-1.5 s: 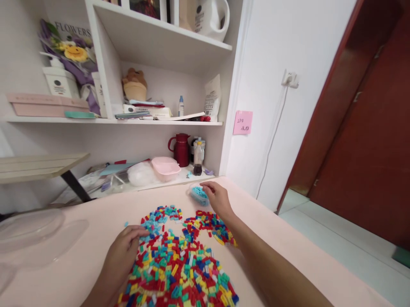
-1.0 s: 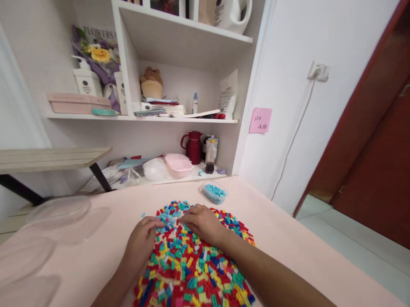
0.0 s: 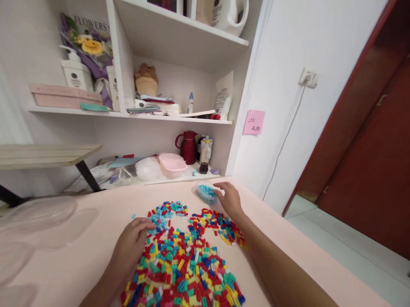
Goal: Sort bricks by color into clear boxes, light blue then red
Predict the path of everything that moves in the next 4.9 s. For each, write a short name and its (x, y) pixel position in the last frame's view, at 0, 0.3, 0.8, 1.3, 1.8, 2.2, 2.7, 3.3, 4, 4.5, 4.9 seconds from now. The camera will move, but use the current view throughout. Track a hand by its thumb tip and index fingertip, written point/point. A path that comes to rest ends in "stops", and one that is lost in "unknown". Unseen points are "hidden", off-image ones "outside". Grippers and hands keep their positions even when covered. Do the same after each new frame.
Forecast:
light blue brick: hidden hidden hidden hidden hidden hidden hidden hidden (175, 223) (201, 188) (204, 187)
right hand: (217, 188)/(214, 186) (199, 197)/(192, 195) (186, 218)/(177, 216) (192, 217)/(185, 221) (185, 219)/(182, 221) (182, 225)/(177, 222) (181, 227)/(178, 223) (177, 225)/(178, 226) (177, 227)/(174, 225) (203, 193)/(199, 192) (210, 187)/(204, 186)

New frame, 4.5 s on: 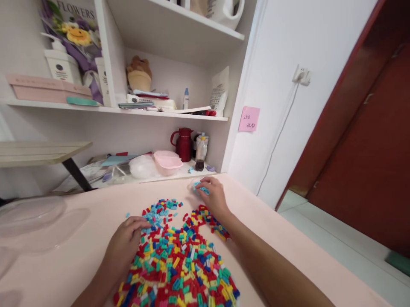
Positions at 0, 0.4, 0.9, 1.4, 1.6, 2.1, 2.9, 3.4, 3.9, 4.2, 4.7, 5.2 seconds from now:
light blue brick: hidden hidden hidden hidden hidden hidden (179, 211) (207, 183) hidden hidden hidden hidden
left hand: (141, 227)/(151, 228) (141, 228)/(152, 228) (132, 228)/(146, 224) (135, 228)/(147, 229) stops
right hand: (198, 190)/(195, 189) (205, 184)/(200, 183) (161, 245)/(150, 236) (181, 213)/(174, 212) (182, 218)/(174, 216) (184, 217)/(178, 218) (182, 217)/(178, 218) (210, 183)/(206, 181) (180, 214)/(173, 217) (177, 216)/(173, 216) (177, 221)/(171, 219) (173, 222)/(167, 222)

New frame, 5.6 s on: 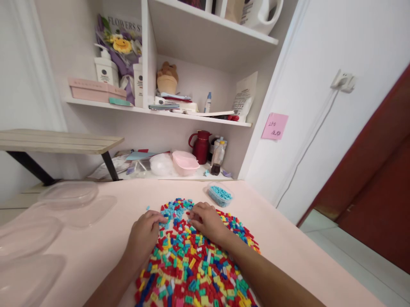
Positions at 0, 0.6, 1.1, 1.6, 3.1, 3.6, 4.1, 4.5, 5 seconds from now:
light blue brick: (190, 217) (215, 191) hidden hidden hidden hidden hidden hidden hidden
left hand: (157, 222)/(167, 225) (157, 218)/(165, 220) (144, 218)/(154, 218) (153, 225)/(165, 225) (162, 230)/(176, 226) stops
right hand: (192, 223)/(192, 222) (214, 195)/(214, 195) (216, 197)/(209, 193) (186, 228)/(179, 222) (205, 209)/(196, 207) (204, 213)/(191, 210) (206, 208)/(198, 206) (204, 212)/(198, 212) (203, 212)/(199, 213)

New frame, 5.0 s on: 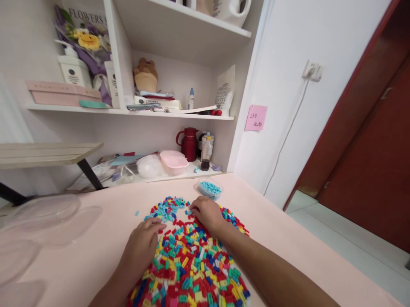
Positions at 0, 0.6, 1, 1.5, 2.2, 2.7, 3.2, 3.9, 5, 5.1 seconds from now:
light blue brick: (190, 210) (214, 183) hidden hidden hidden hidden hidden hidden hidden hidden
light blue brick: hidden hidden hidden hidden (187, 208) (214, 186) hidden hidden hidden hidden
right hand: (194, 210)/(190, 211) (214, 183)/(211, 183) (211, 185)/(205, 183) (193, 212)/(189, 213) (190, 210)/(186, 212) (216, 186)/(213, 185) (184, 218)/(172, 215) (191, 211)/(184, 211) (183, 219)/(174, 219) (183, 220)/(175, 221)

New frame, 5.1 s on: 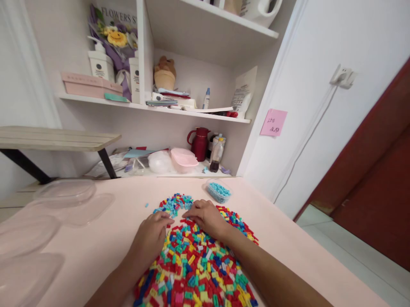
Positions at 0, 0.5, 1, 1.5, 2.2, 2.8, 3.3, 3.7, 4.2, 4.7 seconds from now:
light blue brick: hidden (192, 208) (196, 201) (213, 185) hidden hidden hidden hidden hidden hidden
light blue brick: hidden hidden hidden hidden hidden hidden (190, 212) (205, 195) (217, 183) hidden
left hand: (163, 226)/(175, 224) (162, 226)/(175, 223) (163, 226)/(174, 224) (164, 225)/(174, 223) (159, 220)/(170, 217) (156, 218)/(165, 217) (157, 219)/(166, 218) (154, 217)/(162, 216) (154, 216)/(160, 216) (146, 219)/(156, 214)
right hand: (191, 217)/(183, 217) (196, 209)/(191, 209) (197, 202)/(196, 203) (214, 188)/(213, 190) (206, 218)/(196, 224) (193, 214)/(187, 213) (197, 215)/(189, 215) (211, 198)/(203, 198) (224, 185)/(216, 182) (200, 210)/(193, 205)

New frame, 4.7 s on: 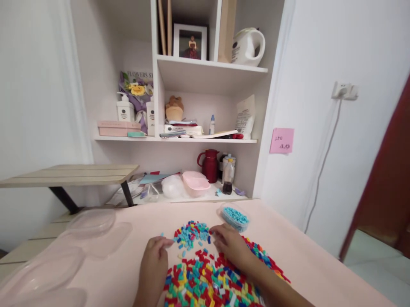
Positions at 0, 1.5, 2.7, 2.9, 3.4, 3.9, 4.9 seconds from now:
left hand: (164, 251)/(173, 245) (166, 255)/(180, 256) (168, 254)/(180, 255) stops
right hand: (218, 241)/(210, 234) (214, 243)/(205, 239) (215, 245)/(202, 231) (214, 244)/(203, 229) (215, 243)/(205, 225) (217, 236)/(207, 233) (213, 245)/(202, 247)

